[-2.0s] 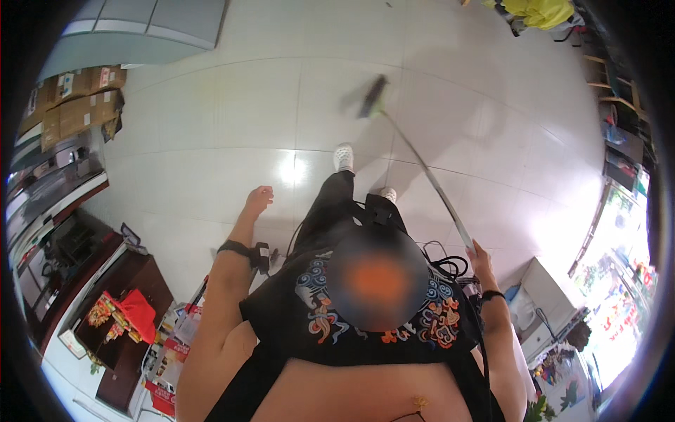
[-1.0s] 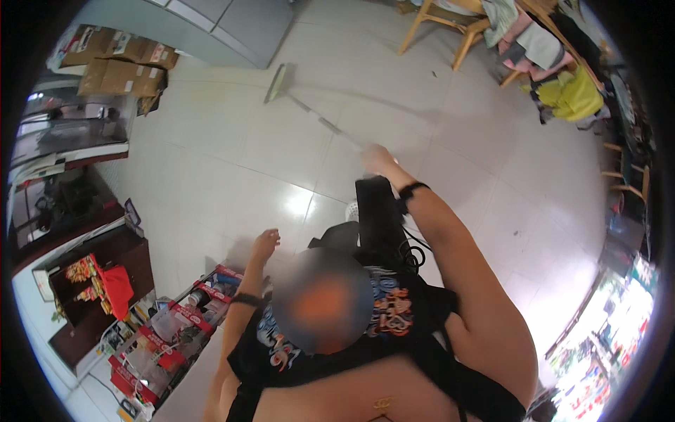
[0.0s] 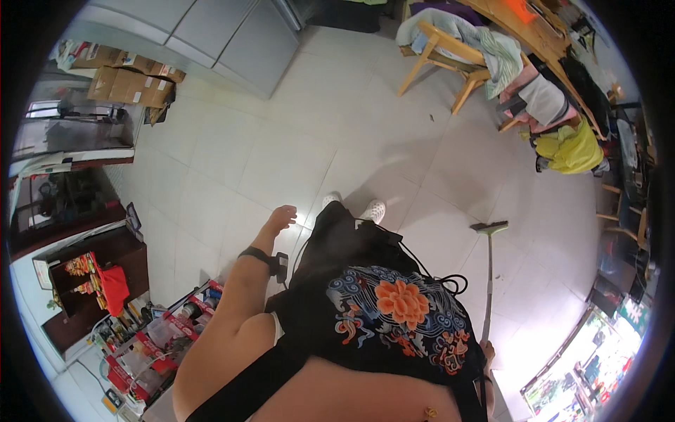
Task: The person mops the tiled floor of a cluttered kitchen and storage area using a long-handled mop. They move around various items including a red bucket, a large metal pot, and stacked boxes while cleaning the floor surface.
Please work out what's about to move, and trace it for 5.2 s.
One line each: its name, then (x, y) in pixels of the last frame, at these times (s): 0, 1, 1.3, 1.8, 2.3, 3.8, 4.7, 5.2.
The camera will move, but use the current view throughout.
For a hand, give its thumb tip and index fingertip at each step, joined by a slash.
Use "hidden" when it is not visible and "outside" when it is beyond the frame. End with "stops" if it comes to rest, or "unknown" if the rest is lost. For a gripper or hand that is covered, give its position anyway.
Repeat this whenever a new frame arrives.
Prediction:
long-handled mop with green head: (490, 280) (327, 83) (395, 140) (450, 201) (350, 71) (358, 59) (374, 50) (360, 121)
left hand: (295, 211)/(297, 212) (243, 150)/(246, 153) (261, 127)/(264, 130) (288, 116)/(288, 119) (268, 109)/(269, 110) (254, 77)/(256, 80) (266, 58)/(267, 62) (270, 74)/(270, 79)
right hand: (482, 341)/(486, 340) (374, 119)/(383, 122) (431, 218)/(438, 225) (449, 293)/(452, 300) (379, 129)/(387, 136) (357, 86)/(365, 92) (365, 80)/(369, 89) (353, 197)/(359, 203)

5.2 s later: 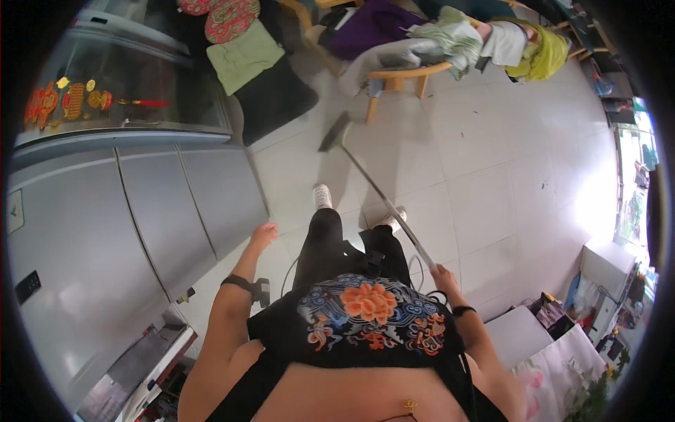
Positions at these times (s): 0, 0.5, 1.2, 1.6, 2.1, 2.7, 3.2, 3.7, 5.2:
long-handled mop with green head: (384, 198) (475, 234) (424, 110) (414, 107) (458, 178) (522, 183) (536, 164) (556, 180) (545, 183)
wooden chair draped with pale green and white clothes: (401, 58) (401, 58) (397, 57) (398, 58) (407, 59) (413, 51) (413, 66) stops
left hand: (275, 226)/(276, 226) (373, 121)/(371, 104) (418, 55)/(417, 35) (416, 58)/(416, 39) (423, 59)/(425, 40) (431, 58)/(428, 39) (441, 133)/(436, 125) (478, 126)/(474, 116) (482, 69)/(480, 44)
right hand: (434, 270)/(438, 266) (491, 314)/(495, 310) (449, 164)/(450, 163) (428, 138)/(429, 142) (500, 264)/(504, 262) (551, 255)/(553, 254) (560, 215)/(559, 219) (573, 243)/(574, 241) (562, 248)/(561, 247)

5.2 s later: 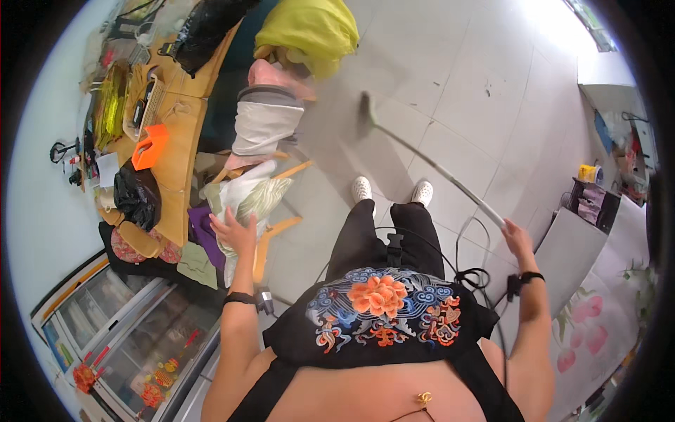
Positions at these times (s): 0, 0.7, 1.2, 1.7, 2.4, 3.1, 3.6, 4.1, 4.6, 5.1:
long-handled mop with green head: (436, 166) (376, 86) (372, 75) (483, 124) (485, 190) (573, 90) (577, 120) (553, 166) (593, 76) (596, 121)
left hand: (252, 217)/(227, 209) (318, 272)/(300, 268) (401, 256)/(389, 253) (408, 255)/(401, 252) (425, 303)/(423, 302) (514, 233)/(508, 232) (518, 234)/(514, 233) (543, 263)/(538, 263) (575, 205)/(570, 205) (575, 215)/(570, 215)
right hand: (502, 226)/(505, 218) (422, 123)/(422, 118) (413, 95)/(411, 93) (540, 177)/(541, 171) (533, 194)/(528, 182) (610, 111)/(609, 107) (612, 140)/(609, 130) (576, 151)/(570, 145) (620, 88)/(618, 83) (620, 120)/(615, 112)

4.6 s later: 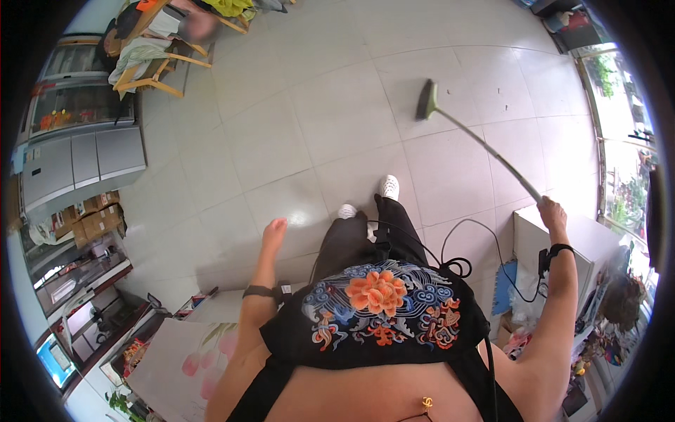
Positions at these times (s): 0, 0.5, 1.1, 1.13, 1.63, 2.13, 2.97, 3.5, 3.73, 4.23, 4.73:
long-handled mop with green head: (487, 147) (394, 164) (397, 200) (412, 196) (565, 163) (471, 197) (518, 218) (573, 184) (553, 206) (537, 346) (543, 388)
left hand: (284, 224)/(284, 222) (297, 249)/(296, 246) (338, 251)/(334, 247) (347, 249)/(344, 244) (426, 229)/(420, 227) (477, 225)/(458, 223) (547, 221)/(547, 229) (585, 204)/(583, 211) (575, 209)/(571, 215) (560, 301)/(561, 305) (535, 374)/(540, 368)
right hand: (539, 203)/(543, 197) (470, 214)/(470, 198) (458, 207)/(452, 197) (474, 207)/(468, 196) (590, 208)/(590, 204) (527, 242)/(525, 229) (563, 238)/(558, 231) (589, 228)/(588, 217) (588, 240)/(585, 224) (589, 343)/(586, 339) (552, 407)/(548, 410)

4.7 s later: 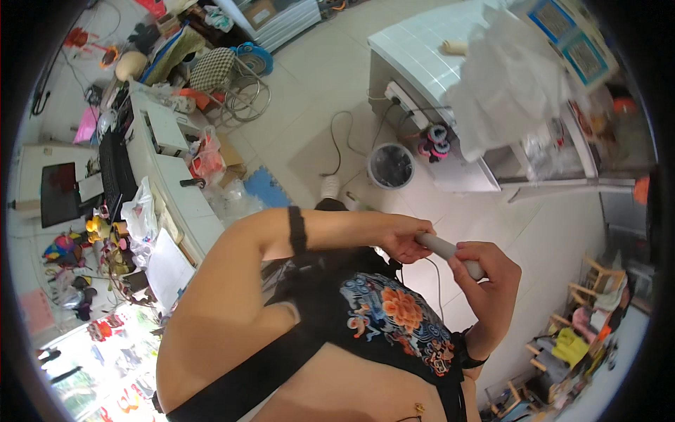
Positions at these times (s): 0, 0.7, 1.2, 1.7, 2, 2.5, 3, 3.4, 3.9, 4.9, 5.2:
long-handled mop with green head: (420, 237) (286, 16) outside outside outside outside outside outside outside outside outside
left hand: (436, 235)/(432, 247) (318, 36)/(318, 48) (302, 8)/(303, 10) (281, 22)/(280, 26) outside outside outside outside outside outside outside
right hand: (459, 262)/(466, 254) (284, 29)/(301, 28) outside outside outside outside outside outside outside outside outside

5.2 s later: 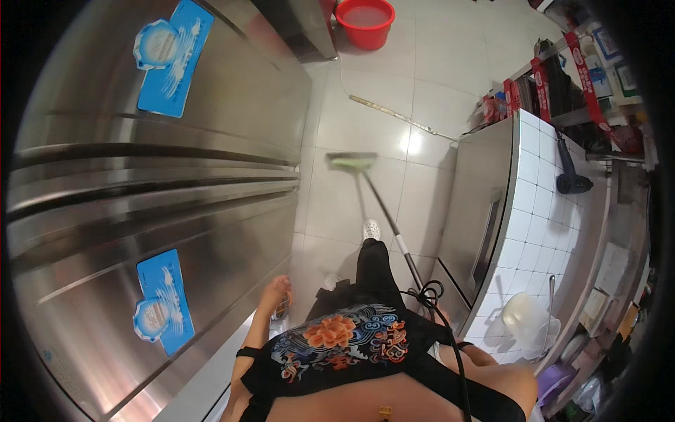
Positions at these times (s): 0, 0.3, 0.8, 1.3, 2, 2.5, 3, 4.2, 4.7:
long-handled mop with green head: (387, 214) (433, 190) (409, 157) (400, 252) (386, 200) (379, 334) (367, 370) (347, 385) (353, 388)
thin yellowish stick: (399, 116) (399, 109) (417, 90) stops
left hand: (285, 281)/(288, 280) (287, 294)/(290, 294) (287, 294)/(288, 294) (284, 271)/(286, 269) (279, 267)/(280, 264) (293, 294)/(293, 291) (326, 308)/(326, 306) (314, 332)/(315, 329) (318, 345)/(317, 342)
right hand: (429, 313)/(435, 296) (435, 257)/(443, 247) (417, 209)/(424, 202) (433, 320)/(437, 311) (384, 246)/(386, 255) (356, 390)/(351, 393) outside (318, 420)/(318, 420) outside

